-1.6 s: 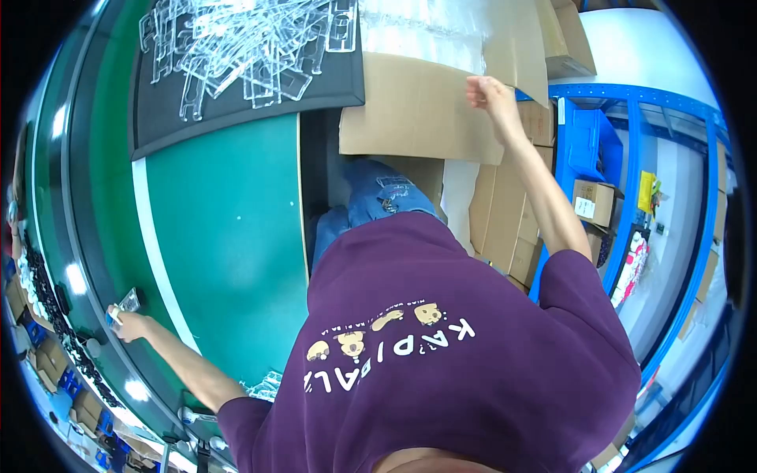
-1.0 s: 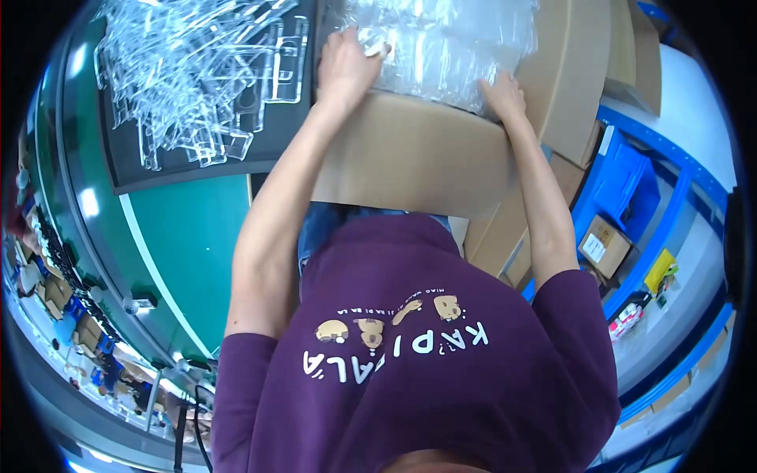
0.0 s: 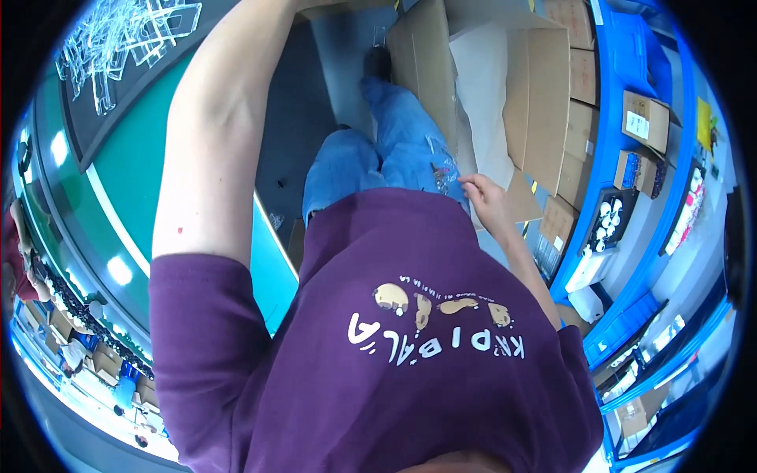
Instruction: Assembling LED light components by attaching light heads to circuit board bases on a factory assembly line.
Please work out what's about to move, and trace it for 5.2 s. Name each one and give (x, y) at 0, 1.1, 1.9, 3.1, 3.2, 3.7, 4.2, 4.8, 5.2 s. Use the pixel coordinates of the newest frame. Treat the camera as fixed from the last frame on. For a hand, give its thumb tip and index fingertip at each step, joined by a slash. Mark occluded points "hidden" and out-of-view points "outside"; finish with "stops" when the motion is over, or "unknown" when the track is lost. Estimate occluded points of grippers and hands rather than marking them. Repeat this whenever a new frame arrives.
white round-head device with black circuit handle: hidden hidden hidden (19, 247) (19, 247) (52, 168) (83, 320) (166, 371) (148, 376)
clear plastic cover: (380, 37) (380, 37) (380, 44) (65, 311) (31, 275) (45, 189) (65, 344) (160, 410) (148, 408)
right hand: (468, 187)/(463, 182) (368, 56)/(381, 49) (372, 55)/(379, 56) (170, 117)/(198, 126) (86, 138)/(110, 127) (75, 146)/(60, 151) (90, 284)/(93, 264) (183, 315)/(154, 299) (182, 310)/(149, 298)

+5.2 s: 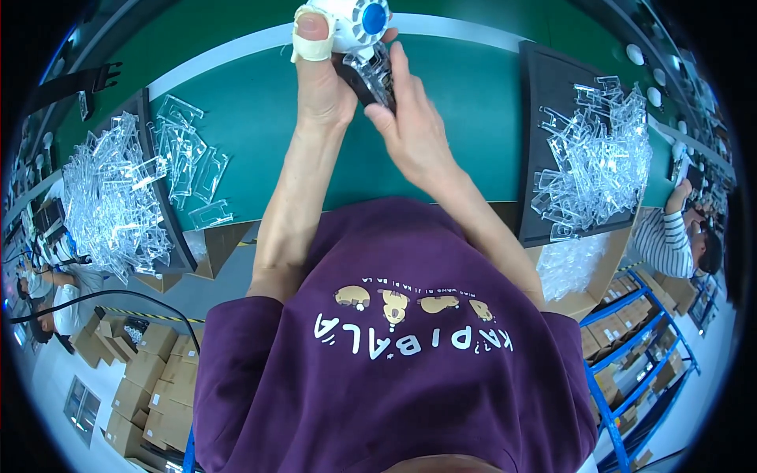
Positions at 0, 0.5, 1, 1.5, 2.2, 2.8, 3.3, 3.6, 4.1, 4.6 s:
white round-head device with black circuit handle: (363, 47) (375, 66) outside (210, 24) (167, 40) stops
white round-head device with black circuit handle: (635, 54) (635, 54) (635, 54) (635, 54) (635, 54) (635, 54) (580, 8) (583, 1) (533, 28) (490, 49)
clear plastic cover: (375, 74) (414, 94) outside (222, 23) (188, 31) stops
clear plastic cover: hidden hidden (180, 115) (180, 115) (194, 102) (543, 52) (579, 137) (592, 134) (536, 51) (500, 72)
left hand: (306, 14)/(357, 3) (418, 64)/(402, 49) (279, 124)/(216, 133) (232, 171)/(189, 184) (250, 169)/(206, 152) (519, 38)/(505, 25) outside outside outside (482, 27)/(456, 10)
right hand: (364, 106)/(395, 53) (460, 62)/(434, 63) outside (262, 5)/outside (213, 89)/(212, 75) (520, 71)/(523, 46) (574, 132)/(560, 114) (589, 132)/(569, 113) (516, 66)/(547, 42) (479, 86)/(509, 50)

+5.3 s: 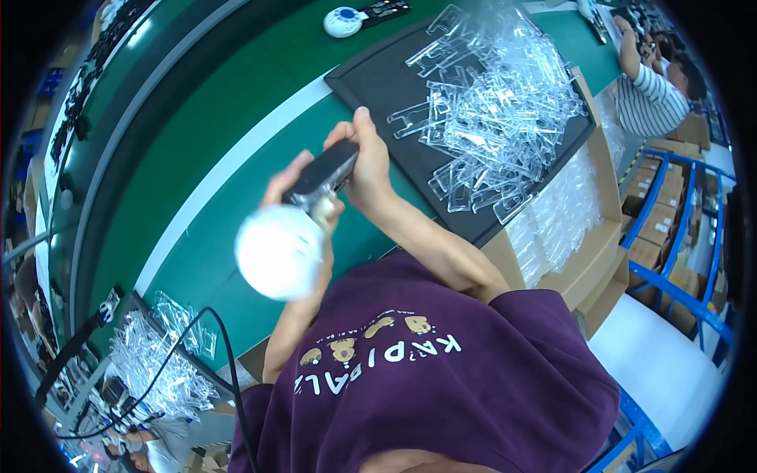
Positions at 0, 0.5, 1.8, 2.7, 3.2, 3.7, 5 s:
white round-head device with black circuit handle: (298, 215) (198, 106) (104, 243) stops
white round-head device with black circuit handle: (362, 18) (362, 18) (220, 177) (243, 173) (128, 177) stops
white round-head device with black circuit handle: outside outside outside outside outside (231, 75) (267, 200)
clear plastic cover: (326, 177) (223, 120) (112, 255) stops
clear plastic cover: (431, 57) (424, 53) (242, 183) (287, 149) (136, 189) stops
clear plastic cover: hidden hidden (434, 57) (434, 57) (433, 62) (311, 64) (288, 160)
left hand: (333, 196)/(294, 165) (205, 87)/(204, 97) (201, 153)/(196, 148) (263, 137)/(245, 123) (218, 59)/(196, 73) (193, 62)/(189, 72) (299, 164)/(257, 136)
right hand: (358, 111)/(326, 143) (445, 62)/(428, 45) (268, 186)/(254, 142) (323, 97)/(310, 121) (449, 71)/(426, 57) (322, 86)/(326, 50) (314, 90)/(290, 122)

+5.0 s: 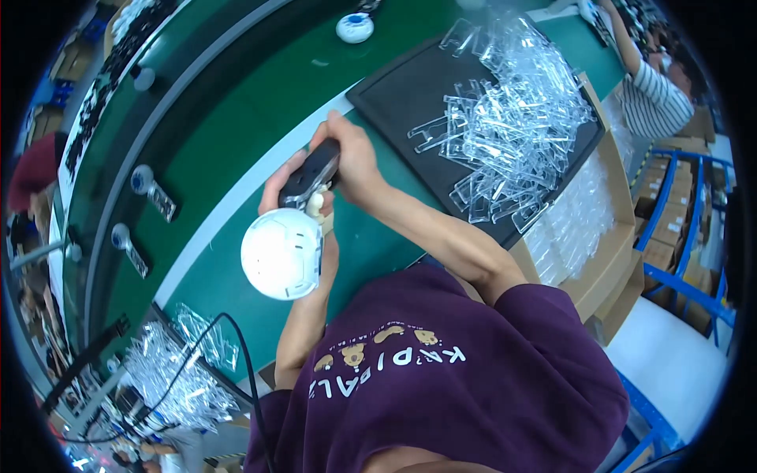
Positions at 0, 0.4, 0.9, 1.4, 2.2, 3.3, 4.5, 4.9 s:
white round-head device with black circuit handle: (295, 216) (216, 127) (118, 274) stops
white round-head device with black circuit handle: (358, 20) (358, 20) (344, 27) (262, 124) (254, 176) (159, 199) stops
white round-head device with black circuit handle: hidden (451, 10) (451, 10) (451, 10) (451, 10) (364, 49) (296, 135) (294, 175)
clear plastic cover: (312, 177) (232, 150) (192, 176) (192, 176) (192, 176) (192, 176) (192, 176) hidden
clear plastic cover: (459, 37) (459, 37) (456, 45) (299, 120) (292, 167) hidden (179, 202) (179, 202)
clear plastic cover: hidden (433, 136) (433, 136) (433, 136) (433, 136) (430, 97) (309, 165) (399, 135)
left hand: (330, 181)/(286, 153) (228, 104)/(216, 111) (333, 54)/(293, 59) (237, 100)/(231, 103) (264, 154)/(268, 134) (364, 50)/(335, 57) (299, 129)/(305, 109) (351, 146)/(327, 127)
right hand: (337, 108)/(315, 139) (453, 54)/(430, 36) (462, 55)/(445, 34) (305, 142)/(302, 100) (305, 160)/(295, 127) (433, 133)/(422, 99) (332, 150)/(319, 108) (390, 89)/(360, 119)

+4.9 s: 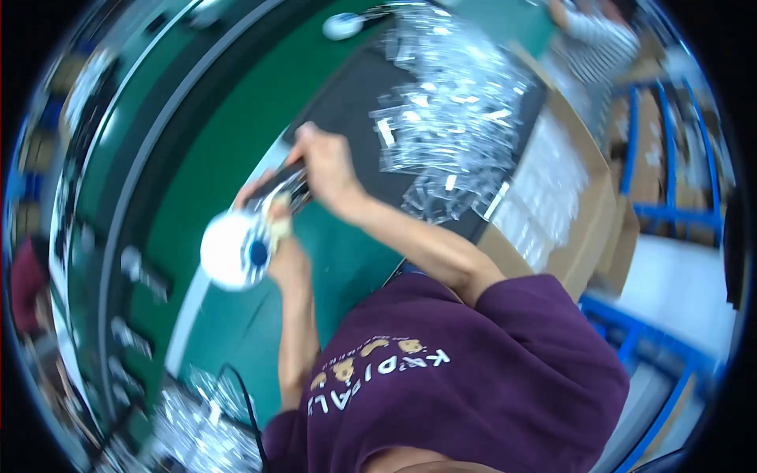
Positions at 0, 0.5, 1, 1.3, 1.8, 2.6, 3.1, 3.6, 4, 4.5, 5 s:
white round-head device with black circuit handle: (255, 227) (200, 163) (136, 304) stops
white round-head device with black circuit handle: (352, 22) (352, 22) (352, 22) (352, 22) (294, 61) (221, 224) (276, 214) (259, 198) (253, 189) (265, 219) (200, 188)
clear plastic cover: (284, 192) (226, 161) (146, 307) stops
clear plastic cover: hidden hidden hidden hidden (402, 42) (410, 43) (310, 137) (259, 224) (254, 224) (286, 210) (229, 182)
left hand: (279, 197)/(257, 183) (191, 151)/(197, 158) (319, 151)/(287, 148) (328, 156)/(291, 152) (284, 60)/(266, 76) (179, 210)/(177, 197) (200, 217)/(221, 203) (195, 216)/(196, 210) (185, 222)/(189, 205) (248, 213)/(241, 199) (203, 158)/(202, 166)
right hand: (307, 127)/(291, 163) (533, 99)/(535, 102) (535, 123)/(537, 133) (541, 121)/(544, 129) (400, 30)/(407, 30) (409, 48)/(416, 48) (329, 145)/(322, 127) (288, 242)/(269, 210) (284, 243)/(262, 211) (301, 167)/(285, 183) (331, 135)/(346, 132)

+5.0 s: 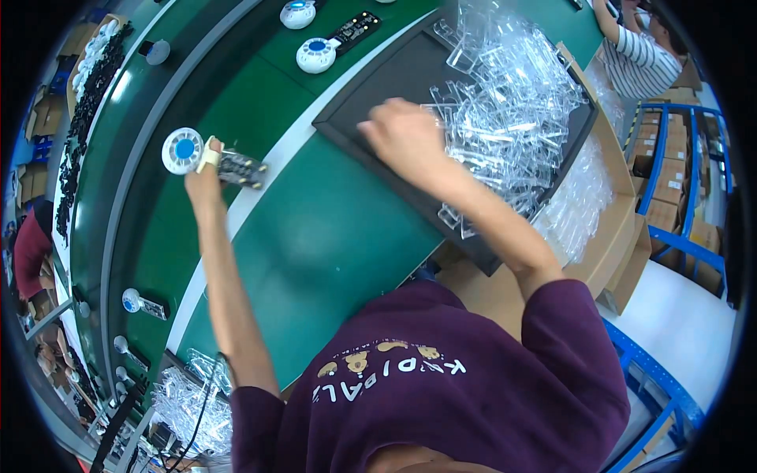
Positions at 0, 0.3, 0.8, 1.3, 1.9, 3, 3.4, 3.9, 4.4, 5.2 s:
white round-head device with black circuit handle: (211, 160) (171, 189) stops
white round-head device with black circuit handle: (335, 44) (335, 44) (268, 113) (264, 173) (273, 161) (163, 212) stops
white round-head device with black circuit handle: (302, 12) (302, 12) (302, 12) (302, 12) (302, 12) (302, 12) (170, 133) (227, 231) (230, 231) (248, 230)
clear plastic cover: hidden (443, 146) (410, 99) (306, 154) (310, 153) (200, 211) (172, 230) stops
clear plastic cover: hidden hidden hidden hidden hidden (448, 110) (424, 96) (259, 203) (255, 223) (284, 216)
left hand: (212, 145)/(212, 151) (273, 87)/(239, 91) (282, 98)/(228, 96) (208, 188)/(207, 179) (222, 228)/(213, 197) (177, 156)/(154, 173) (184, 123)/(154, 141) (194, 198)/(203, 185) (201, 218)/(204, 207) (252, 221)/(235, 204)
right hand: (361, 134)/(378, 131) (429, 139)/(444, 130) (416, 116)/(410, 110) (276, 227)/(270, 186) (296, 223)/(269, 181) (439, 135)/(441, 117) (417, 108)/(418, 97) (252, 219)/(255, 181) (258, 210)/(243, 192) (290, 162)/(284, 172)

